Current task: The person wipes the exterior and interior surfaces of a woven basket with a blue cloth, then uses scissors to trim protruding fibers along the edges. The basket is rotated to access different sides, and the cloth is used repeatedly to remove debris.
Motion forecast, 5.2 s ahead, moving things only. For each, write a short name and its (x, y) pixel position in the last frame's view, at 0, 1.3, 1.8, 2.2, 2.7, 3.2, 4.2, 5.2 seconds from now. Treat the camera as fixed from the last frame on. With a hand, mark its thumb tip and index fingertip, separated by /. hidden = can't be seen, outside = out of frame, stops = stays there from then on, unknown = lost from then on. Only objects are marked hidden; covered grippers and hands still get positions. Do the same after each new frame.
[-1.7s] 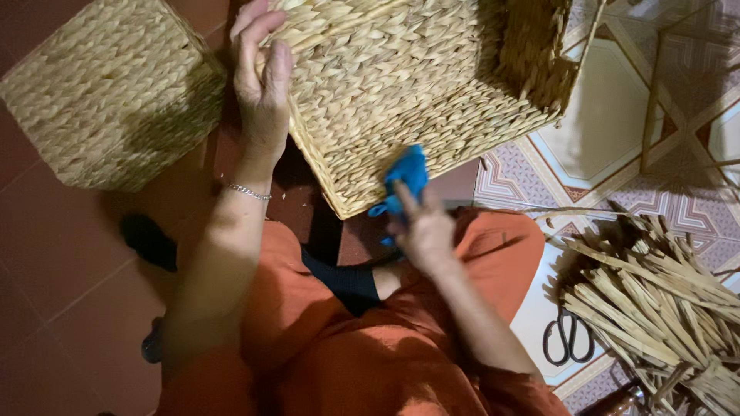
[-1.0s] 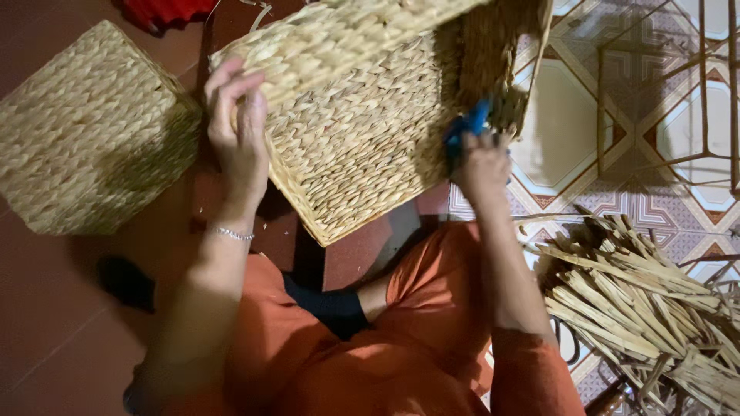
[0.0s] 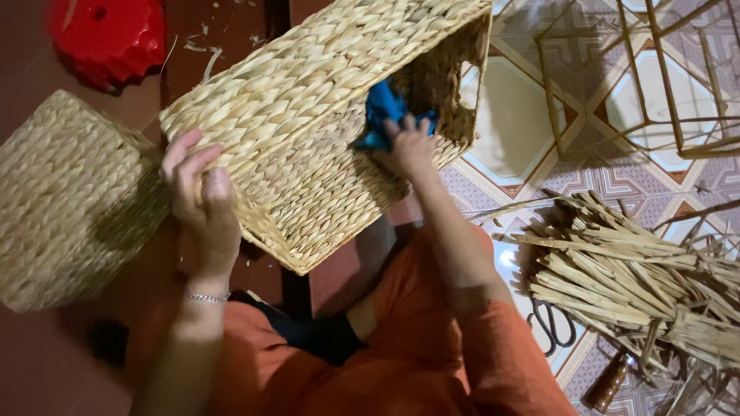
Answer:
long rectangular woven basket: (335, 127) (328, 139) (320, 139) (326, 137) (335, 140) (333, 135) (343, 118) (345, 115)
blue cloth: (387, 116) (292, 212) (395, 138) (310, 216) (408, 136) (284, 231) (292, 214) (307, 208)
left hand: (219, 176)/(220, 156) (177, 170)/(199, 152) (187, 173)/(165, 139) (187, 174)/(177, 139) (189, 176)/(181, 144) (191, 164)/(182, 135) (195, 147)/(187, 123) (200, 152)/(198, 131)
right hand: (383, 152)/(387, 122) (306, 247)/(295, 229) (392, 172)/(391, 152) (347, 233)/(329, 207) (412, 168)/(417, 129) (311, 244)/(293, 225) (310, 238)/(288, 218) (335, 219)/(308, 197)

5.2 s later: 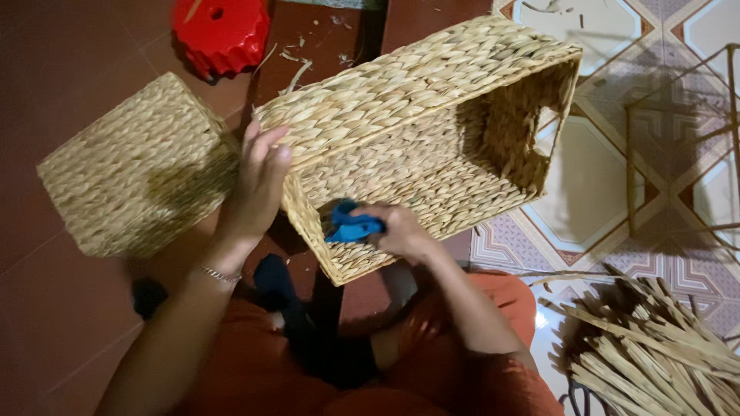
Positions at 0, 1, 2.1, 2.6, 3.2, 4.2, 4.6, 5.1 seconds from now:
long rectangular woven basket: (416, 148) (425, 157) (424, 155) (421, 162) (418, 155) (411, 162) (403, 168) (411, 167)
blue cloth: (353, 224) (344, 217) (376, 215) (503, 179) (437, 209) (416, 229) (410, 234) (354, 233)
left hand: (279, 153)/(281, 135) (305, 182)/(315, 155) (313, 202)/(320, 173) (303, 198)/(292, 165) (320, 195)/(274, 127) (301, 192)/(269, 110) (294, 191)/(270, 109) unknown
right hand: (376, 241)/(356, 213) (353, 212)/(357, 177) (391, 201)/(385, 180) (518, 161)/(509, 139) (449, 182)/(433, 170) (516, 170)/(480, 144) (427, 190)/(403, 180) (362, 217)/(357, 196)

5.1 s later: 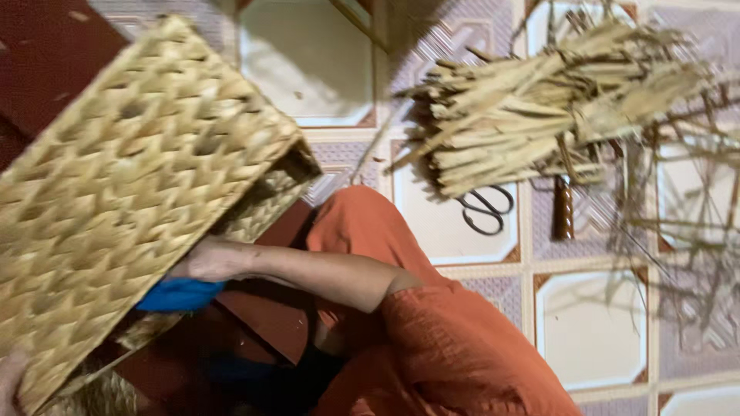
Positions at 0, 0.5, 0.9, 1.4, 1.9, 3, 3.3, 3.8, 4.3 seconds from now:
long rectangular woven basket: (114, 216) (126, 204) (69, 207) (96, 225) (83, 229) (67, 235) (67, 234) (61, 234) (61, 234)
blue cloth: (179, 295) (229, 230) (215, 252) stops
black scissors: (478, 199) (478, 199) (478, 199) (455, 208) (462, 209) (192, 210) (179, 211) (179, 217) (273, 159)
right hand: (174, 274)/(148, 265) (228, 256)/(229, 221) (438, 204)/(440, 194) (455, 213)/(461, 193) (459, 221)/(455, 202) (238, 233)/(184, 189) (231, 208)/(155, 190) (234, 230)/(160, 198) (304, 190)/(265, 141)

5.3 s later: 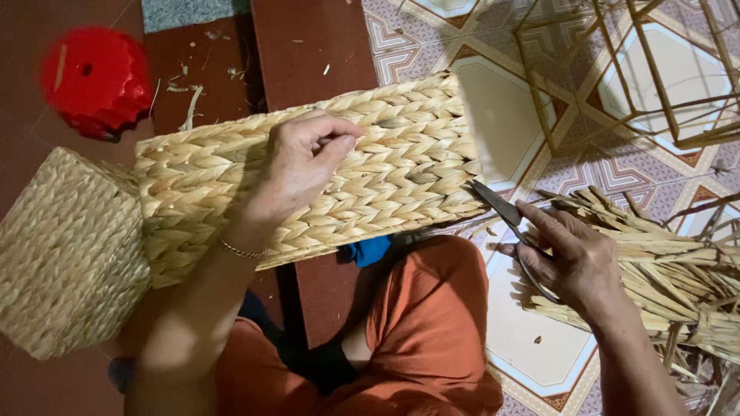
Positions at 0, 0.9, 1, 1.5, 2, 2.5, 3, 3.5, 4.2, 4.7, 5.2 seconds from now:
long rectangular woven basket: (312, 183) (320, 182) (320, 182) (318, 182) (312, 184) (302, 187) (313, 184) (312, 185) (316, 184) (319, 184) (296, 187)
black scissors: (517, 222) (516, 221) (515, 221) (511, 219) (526, 218) (524, 212) (474, 202) (437, 194) (422, 187) (434, 189) (456, 185)
left hand: (350, 140)/(358, 138) (353, 172)/(365, 168) (358, 169)/(367, 169) (363, 169)/(366, 168) (359, 168)/(355, 172) (347, 162)/(348, 171) (364, 173)/(359, 176) (344, 174)/(354, 171) (359, 171)/(362, 174) (347, 174)/(359, 181) (299, 126)/(296, 134)
right hand: (519, 245)/(525, 203) (513, 247)/(519, 202) (511, 248)/(517, 202) (507, 248)/(517, 201) (526, 243)/(535, 198) (529, 237)/(538, 194) (481, 229)/(479, 186) (435, 222)/(430, 175) (428, 219)/(414, 168) (438, 216)/(419, 168) (449, 221)/(439, 172)

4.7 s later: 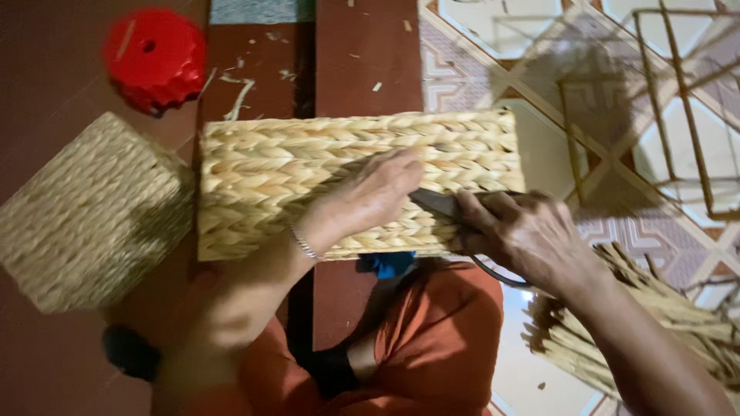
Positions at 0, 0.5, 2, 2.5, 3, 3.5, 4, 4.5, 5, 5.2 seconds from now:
long rectangular woven basket: (361, 187) (347, 186) (347, 186) (335, 185) (340, 177) (337, 175) (345, 166) (352, 176) (357, 174) (356, 189)
blue cloth: (387, 263) (387, 263) (387, 263) (387, 263) (387, 263) (387, 263) (387, 263) (376, 286) (365, 308) (458, 274)
black scissors: (462, 213) (483, 213) (555, 226) (510, 231) (537, 194) (505, 214) (496, 230) (503, 231) stops
left hand: (386, 184)/(397, 192) (356, 130)/(353, 137) (345, 229)/(341, 218) (234, 148)/(179, 101) (227, 150)/(177, 102) (234, 146)/(174, 111) (240, 138)/(188, 112) (233, 139)/(189, 121) (197, 141)/(199, 130) (183, 164)/(192, 143)
right hand: (472, 239)/(462, 190) (478, 246)/(477, 198) (543, 225)/(552, 206) (502, 242)/(526, 225) (528, 196)/(528, 180) (498, 228)/(511, 205) (478, 241)/(496, 233) (355, 236)/(385, 213) (391, 329)/(379, 302) (469, 317)/(479, 279)

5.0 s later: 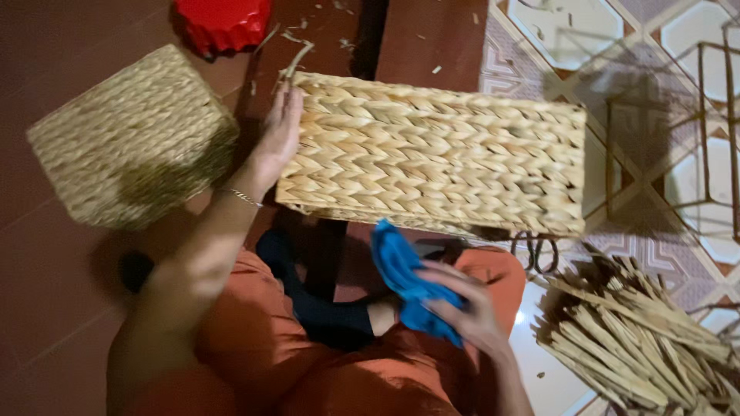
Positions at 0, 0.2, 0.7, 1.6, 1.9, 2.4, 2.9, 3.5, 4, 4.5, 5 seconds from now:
long rectangular woven basket: (434, 156) (437, 166) (432, 221) (410, 230) (414, 231) (417, 199) (410, 194) (431, 205) (434, 207) (446, 217) (442, 204)
blue cloth: (414, 283) (531, 263) (532, 247) (569, 263) (575, 278) (491, 252) (621, 248) (361, 254) (582, 255) (330, 271) (554, 265)
left hand: (295, 91)/(286, 83) (280, 108)/(281, 93) (307, 194)/(268, 149) (290, 231)/(251, 188) (293, 234)/(258, 185) (294, 203)/(269, 160) (302, 193)/(272, 154) (292, 210)/(271, 176) (293, 208)/(288, 178) (293, 224)/(300, 199) (286, 190)/(299, 166)
right hand: (435, 308)/(429, 280) (541, 300)/(559, 266) (496, 258)/(507, 236) (552, 297)/(569, 273) (550, 314)/(562, 288) (462, 294)/(468, 273) (585, 286)/(610, 267) (359, 303)/(350, 278) (572, 286)/(599, 264) (361, 317)/(343, 284) (558, 291)/(569, 271)

